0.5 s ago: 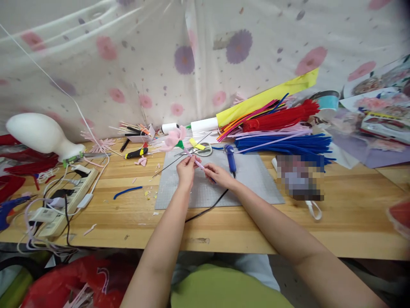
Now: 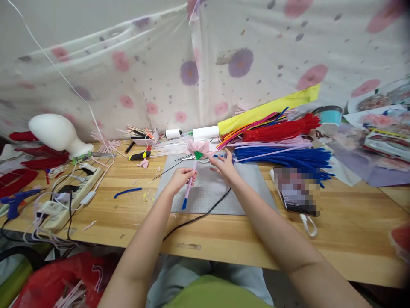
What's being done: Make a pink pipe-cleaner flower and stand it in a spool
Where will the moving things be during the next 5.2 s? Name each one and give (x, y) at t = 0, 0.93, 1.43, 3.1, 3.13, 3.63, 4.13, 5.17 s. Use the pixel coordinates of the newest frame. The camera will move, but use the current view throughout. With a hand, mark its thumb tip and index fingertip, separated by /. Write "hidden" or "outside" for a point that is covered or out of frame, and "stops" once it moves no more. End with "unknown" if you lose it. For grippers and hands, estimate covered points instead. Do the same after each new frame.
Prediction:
pink pipe-cleaner flower: (198, 152) (192, 124) (392, 82) (306, 140) stops
blue hot glue gun: (231, 156) (231, 156) (231, 156) (231, 156) (223, 165) (201, 161) (154, 163) (145, 168)
left hand: (197, 173)/(197, 175) (197, 152)/(199, 150) (171, 168)/(172, 175) (173, 169)/(175, 171) (174, 169)/(175, 171) (183, 177)/(181, 170) (166, 166)/(164, 165) (141, 178)/(146, 170)
right hand: (210, 159)/(222, 149) (196, 166)/(195, 166) (335, 136)/(338, 133) (231, 172)/(230, 165) (228, 172)/(229, 166) (202, 171)/(204, 162) unknown

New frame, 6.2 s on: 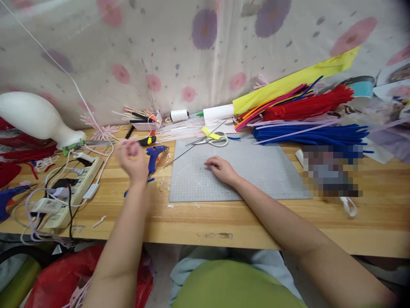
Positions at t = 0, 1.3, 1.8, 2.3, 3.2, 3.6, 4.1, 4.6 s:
pink pipe-cleaner flower: outside outside hidden hidden (227, 158) (207, 144) (221, 147) (217, 151)
left hand: (153, 148)/(153, 143) (191, 155)/(193, 151) (184, 153)/(184, 157) (183, 158)/(188, 151) (208, 153)/(210, 144) (192, 140)/(193, 139) (189, 143)/(203, 142) (195, 144)/(200, 144)
right hand: (212, 166)/(205, 165) (276, 131)/(269, 135) unknown

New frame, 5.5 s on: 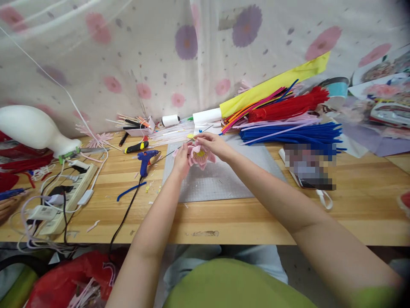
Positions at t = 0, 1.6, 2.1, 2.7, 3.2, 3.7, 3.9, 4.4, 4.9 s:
pink pipe-cleaner flower: (201, 154) (191, 137) (185, 135) (181, 133) stops
red pipe-cleaner bundle: (288, 106) (288, 106) (288, 106) (288, 106) (288, 106) (287, 106) (284, 104) (284, 107) (279, 93)
multicolored pipe-cleaner bundle: (257, 106) (257, 106) (257, 106) (257, 106) (257, 106) (257, 106) (253, 105) (228, 97) (228, 97)
left hand: (186, 141)/(194, 143) (185, 142)/(185, 133) unknown
right hand: (197, 139)/(194, 139) (207, 146)/(204, 141) (221, 153)/(220, 149) (220, 158)/(218, 154) (227, 152)/(227, 153) (247, 120)/(246, 112) (236, 129)/(233, 124) (273, 117)/(270, 119) (268, 114)/(260, 108)

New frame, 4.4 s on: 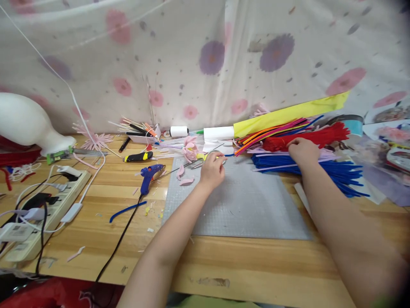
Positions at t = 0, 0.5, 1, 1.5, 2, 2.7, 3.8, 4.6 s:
red pipe-cleaner bundle: (306, 139) (299, 122) (299, 119) (292, 115) (296, 123) (302, 137) stops
pink pipe-cleaner bundle: (320, 155) (320, 155) (299, 139) (315, 126) (300, 152) stops
folded pink pipe cleaner: hidden hidden hidden hidden hidden hidden (214, 173) (207, 168)
bent pink pipe cleaner: hidden hidden hidden hidden (269, 170) (269, 170) (262, 183) (218, 188)
left hand: (220, 165)/(227, 160) (252, 157)/(260, 155) (261, 132)/(263, 130) (256, 129)/(256, 132) (250, 166)/(256, 157) (205, 186)/(209, 181) (195, 184)/(197, 180) (207, 182)/(210, 182)
right hand: (292, 146)/(287, 147) (284, 141)/(276, 133) (273, 135)/(273, 132) (284, 136)/(279, 135) unknown

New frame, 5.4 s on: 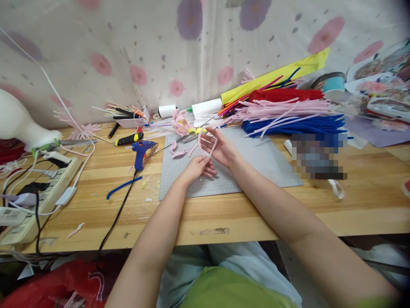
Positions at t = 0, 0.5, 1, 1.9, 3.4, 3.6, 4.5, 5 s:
bent pink pipe cleaner: (215, 144) (229, 129) (236, 127) hidden (208, 134) (213, 137) (209, 136) (214, 137)
left hand: (211, 157)/(210, 164) (212, 156)/(211, 160) (189, 158)/(196, 152) (196, 169)/(192, 157) (207, 153)/(211, 156) (207, 152)/(209, 154) (206, 153)/(207, 152) (211, 159)/(209, 160)
right hand: (213, 131)/(207, 131) (211, 129)/(213, 142) (220, 129)/(227, 141) unknown

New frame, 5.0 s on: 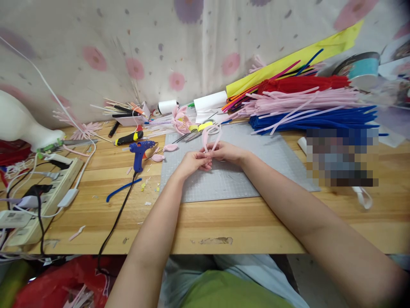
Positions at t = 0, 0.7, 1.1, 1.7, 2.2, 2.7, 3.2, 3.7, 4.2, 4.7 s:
folded pink pipe cleaner: (205, 139) (206, 144) (196, 141) (177, 129) (173, 127) (168, 126) (166, 127) (164, 126) (168, 126) (167, 130)
bent pink pipe cleaner: (217, 137) (216, 144) (206, 144) (211, 140) (247, 129) (217, 140) stops
silver scissors: (199, 133) (199, 133) (199, 133) (199, 133) (199, 133) (199, 133) (199, 133) (199, 133) (199, 131) (217, 99)
thin rod with yellow tag: (204, 126) (204, 126) (204, 126) (204, 126) (204, 126) (204, 126) (200, 125) (201, 111) (198, 116) (198, 116)
left hand: (214, 160)/(212, 160) (207, 166)/(207, 164) (195, 154)/(193, 152) (184, 142)/(182, 143) (181, 141)/(179, 142) (178, 140)/(175, 141) (176, 140)/(174, 142) stops
right hand: (205, 155)/(202, 153) (220, 138)/(217, 137) (223, 131)/(222, 130) (215, 127)/(212, 130) (233, 127)/(231, 131) (206, 128)/(201, 127) (205, 125)/(203, 126) (204, 104)/(204, 104) (210, 129)/(205, 129) (209, 112)/(208, 105)

